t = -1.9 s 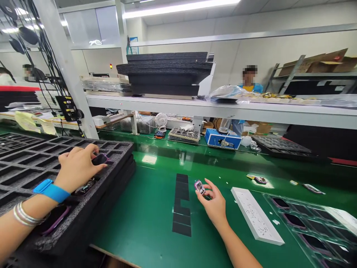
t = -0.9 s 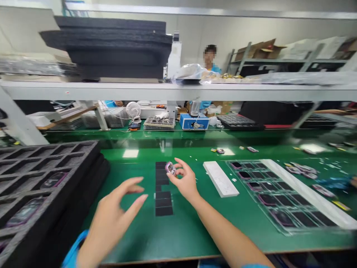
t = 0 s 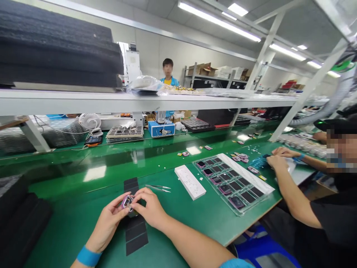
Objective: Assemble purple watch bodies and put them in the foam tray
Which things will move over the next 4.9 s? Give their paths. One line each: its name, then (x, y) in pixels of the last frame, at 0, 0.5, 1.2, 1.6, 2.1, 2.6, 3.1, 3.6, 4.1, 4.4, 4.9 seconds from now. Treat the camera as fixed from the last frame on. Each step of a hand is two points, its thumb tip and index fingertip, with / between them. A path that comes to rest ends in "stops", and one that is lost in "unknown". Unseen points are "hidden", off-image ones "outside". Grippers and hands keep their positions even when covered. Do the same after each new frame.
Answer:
purple watch body: (127, 202) (127, 203) (126, 203) (126, 203) (126, 204) (128, 206) (125, 201) (128, 208) (130, 212) (128, 212) (121, 204)
left hand: (130, 208)/(130, 193) (131, 208)/(129, 195) (130, 207)/(129, 195) (126, 203)/(126, 191) (126, 205)/(127, 191) (131, 209)/(130, 195) (126, 203)/(125, 193) (127, 209)/(130, 197) (133, 206)/(136, 203) (131, 206)/(134, 203) (120, 201)/(123, 197)
right hand: (131, 205)/(131, 204) (128, 209)/(130, 205) (127, 210)/(131, 205) (131, 205)/(130, 204) (171, 170)/(169, 172) (137, 201)/(135, 203) (130, 208)/(133, 195) (136, 201)/(134, 192) (134, 202)/(127, 196) (132, 197)/(127, 189) (132, 212)/(129, 212)

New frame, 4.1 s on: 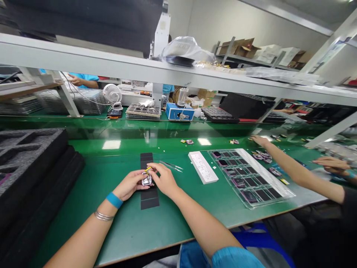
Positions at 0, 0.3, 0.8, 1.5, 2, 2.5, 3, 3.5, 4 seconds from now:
purple watch body: (147, 179) (145, 178) (139, 171) (138, 173) (143, 177) (143, 179) (143, 179) (146, 177) (144, 174)
left hand: (150, 175)/(152, 173) (148, 174)/(150, 173) (138, 168)/(141, 165) (138, 169)/(141, 166) (147, 173)/(149, 170) (149, 174)/(150, 173) (148, 174)/(150, 172) (150, 178)/(152, 172) (143, 173)/(147, 167)
right hand: (151, 171)/(145, 165) (150, 167)/(146, 160) (146, 180)/(144, 179) (146, 178)/(146, 179) (146, 177)/(150, 173) (146, 179)/(151, 174) (147, 179)/(148, 176) (149, 169)/(150, 169) (147, 175)/(142, 178)

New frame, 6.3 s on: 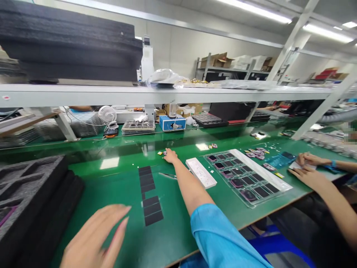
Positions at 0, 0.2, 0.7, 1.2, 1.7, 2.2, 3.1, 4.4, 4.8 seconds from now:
purple watch body: (165, 153) (164, 155) (148, 185) (143, 188) (146, 181) (147, 182) (146, 185) (147, 188) (149, 195)
left hand: (132, 214)/(135, 203) (145, 184)/(146, 180) (147, 186)/(153, 182) (148, 185)/(147, 178) (148, 187)/(149, 175) (148, 189)/(147, 178) (148, 189)/(146, 179) (148, 190)/(149, 182) (154, 192)/(154, 187)
right hand: (164, 155)/(165, 150) (162, 159)/(163, 156) (153, 195)/(143, 178) (148, 192)/(146, 187) (149, 188)/(148, 186) (147, 191)/(148, 190) (151, 186)/(151, 185) (154, 185)/(152, 178) (152, 189)/(147, 185)

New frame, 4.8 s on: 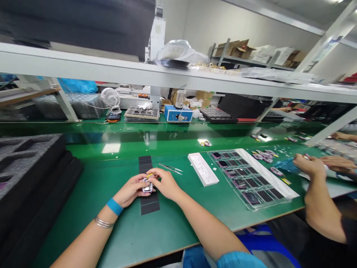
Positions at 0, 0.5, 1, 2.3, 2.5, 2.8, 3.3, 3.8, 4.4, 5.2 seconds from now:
purple watch body: (147, 186) (135, 175) (136, 176) (143, 182) (143, 182) (144, 184) (146, 183) (147, 183) (144, 181) (143, 181)
left hand: (152, 183)/(153, 178) (137, 171)/(137, 168) (139, 171)/(138, 169) (148, 176)/(149, 173) (149, 177)/(149, 175) (149, 177)/(150, 176) (151, 176)/(153, 174) (152, 179)/(152, 176) (146, 177)/(146, 171) (148, 179)/(152, 176)
right hand: (151, 179)/(147, 174) (144, 182)/(142, 184) (143, 182)/(142, 184) (147, 178)/(152, 174) (146, 182)/(151, 176) (146, 182)/(149, 180) (150, 175)/(150, 174) (151, 177)/(148, 177) (145, 182)/(142, 181) (143, 186)/(141, 171)

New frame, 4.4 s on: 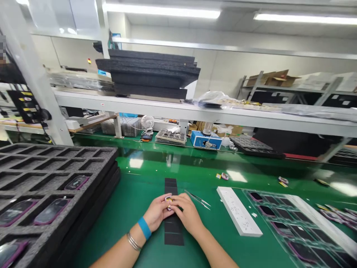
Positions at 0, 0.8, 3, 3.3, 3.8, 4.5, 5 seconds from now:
purple watch body: (169, 203) (170, 203) (59, 178) (59, 178) (56, 178) stops
purple watch body: (225, 176) (225, 176) (211, 172) (210, 176) (206, 165) (191, 199) (190, 198)
left hand: (172, 200)/(172, 194) (175, 202)/(178, 201) (58, 176)/(48, 172) (60, 177)/(49, 172) (59, 179)/(47, 174) (58, 180)/(40, 176) (59, 180)/(41, 177)
right hand: (171, 205)/(167, 203) (169, 208)/(167, 193) (210, 172)/(212, 174) (208, 175)/(210, 175) (204, 163)/(205, 162) (191, 197)/(189, 191) (191, 196)/(191, 192)

